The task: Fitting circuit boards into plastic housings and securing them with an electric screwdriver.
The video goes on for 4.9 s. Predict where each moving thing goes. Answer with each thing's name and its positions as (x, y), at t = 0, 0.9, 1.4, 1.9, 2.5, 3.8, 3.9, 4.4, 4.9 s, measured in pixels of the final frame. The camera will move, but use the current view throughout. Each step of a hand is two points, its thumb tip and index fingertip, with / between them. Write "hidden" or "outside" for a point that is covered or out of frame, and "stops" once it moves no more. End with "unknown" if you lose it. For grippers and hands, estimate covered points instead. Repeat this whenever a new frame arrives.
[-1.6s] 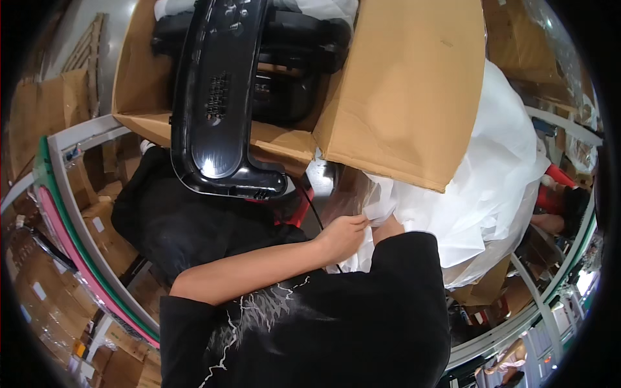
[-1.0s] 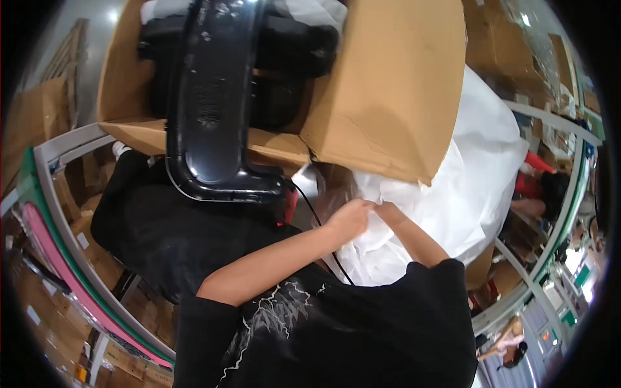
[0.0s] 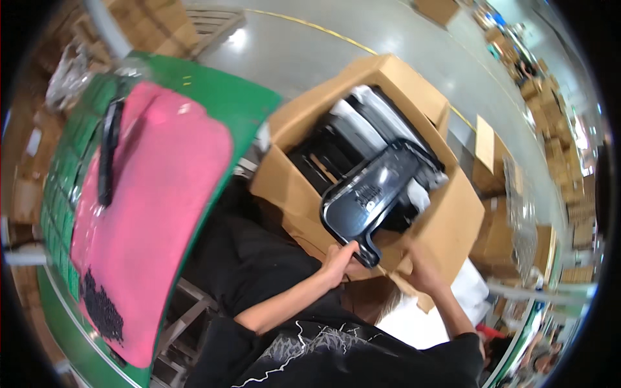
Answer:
glossy black plastic housing: (371, 194) (131, 259) (151, 239) (153, 246) stops
green circuit board: hidden (53, 259) (58, 237) (56, 259) (148, 267) (157, 235) (150, 238) (158, 239) (158, 239)
black electric screwdriver: (109, 150) (109, 150) (109, 150) (109, 150) (109, 150) (109, 150) (109, 150) (109, 139) (76, 173)
left hand: (357, 247)/(360, 249) (102, 269)/(85, 266) (115, 258)/(105, 239) (101, 271)/(70, 249) (150, 300)/(123, 267) (151, 277)/(124, 252) (139, 272)/(115, 253) (102, 280)/(91, 271) (97, 275)/(97, 274)
right hand: (401, 282)/(404, 258) (116, 229)/(113, 214) (77, 220)/(50, 206) (79, 261)/(49, 197) (174, 250)/(150, 220) (175, 220)/(139, 200) (172, 216)/(133, 186) (98, 120)/(100, 79) (48, 153)/(48, 162)

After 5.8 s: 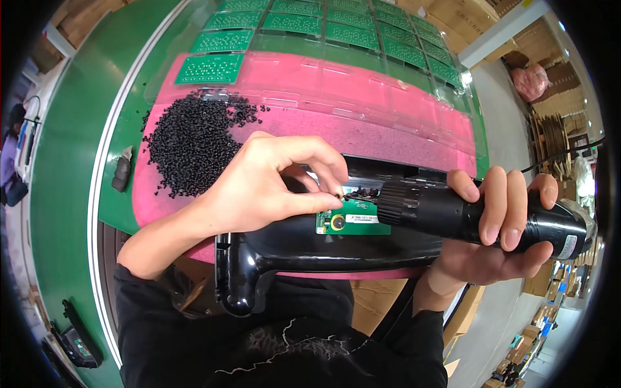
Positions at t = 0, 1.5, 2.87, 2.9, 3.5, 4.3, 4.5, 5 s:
black electric screwdriver: (475, 217) (485, 195) (378, 258) (376, 259) (460, 230) (450, 215) (444, 206) (448, 171)
left hand: (332, 199)/(333, 178) (321, 199)/(324, 190) (322, 136)/(327, 150) (320, 138)/(324, 150) (327, 208)/(333, 197) (308, 188)/(333, 173) (311, 186)/(333, 170) (322, 189)/(324, 176)
right hand: (547, 258)/(549, 199) (505, 185)/(487, 148) (401, 341)/(398, 253) (387, 342)/(386, 255) (530, 267)/(535, 235) (469, 241)/(478, 184) (449, 217)/(461, 168) (379, 184)/(393, 145)

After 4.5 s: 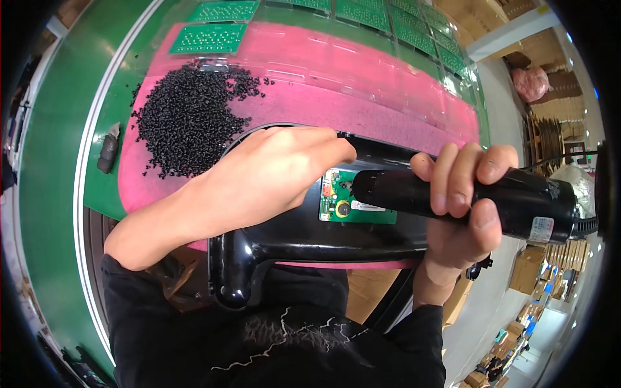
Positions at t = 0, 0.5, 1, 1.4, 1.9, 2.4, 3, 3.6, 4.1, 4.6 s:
black electric screwdriver: (464, 199) (471, 168) (478, 205) (486, 227) (445, 238) (430, 260) (487, 261) (478, 270) (501, 257) (494, 235)
handful of small black screws: hidden hidden (347, 186) hidden hidden hidden (360, 202) (353, 209) hidden hidden
left hand: (319, 167)/(344, 152) (331, 171)/(334, 157) (337, 195)/(333, 175) (321, 188)/(333, 175) (339, 176)/(329, 167) (344, 176)/(340, 160) (344, 204)/(348, 190) (333, 209)/(345, 198) (329, 257)/(363, 154) (317, 155)/(323, 123)
right hand: (481, 212)/(488, 162) (420, 171)/(427, 130) (546, 219)/(538, 190) (516, 249)/(517, 200) (444, 287)/(468, 220) (404, 296)/(432, 222) (553, 307)/(559, 265) (530, 328)/(542, 284) (535, 276)/(533, 235) (510, 245)/(502, 214)

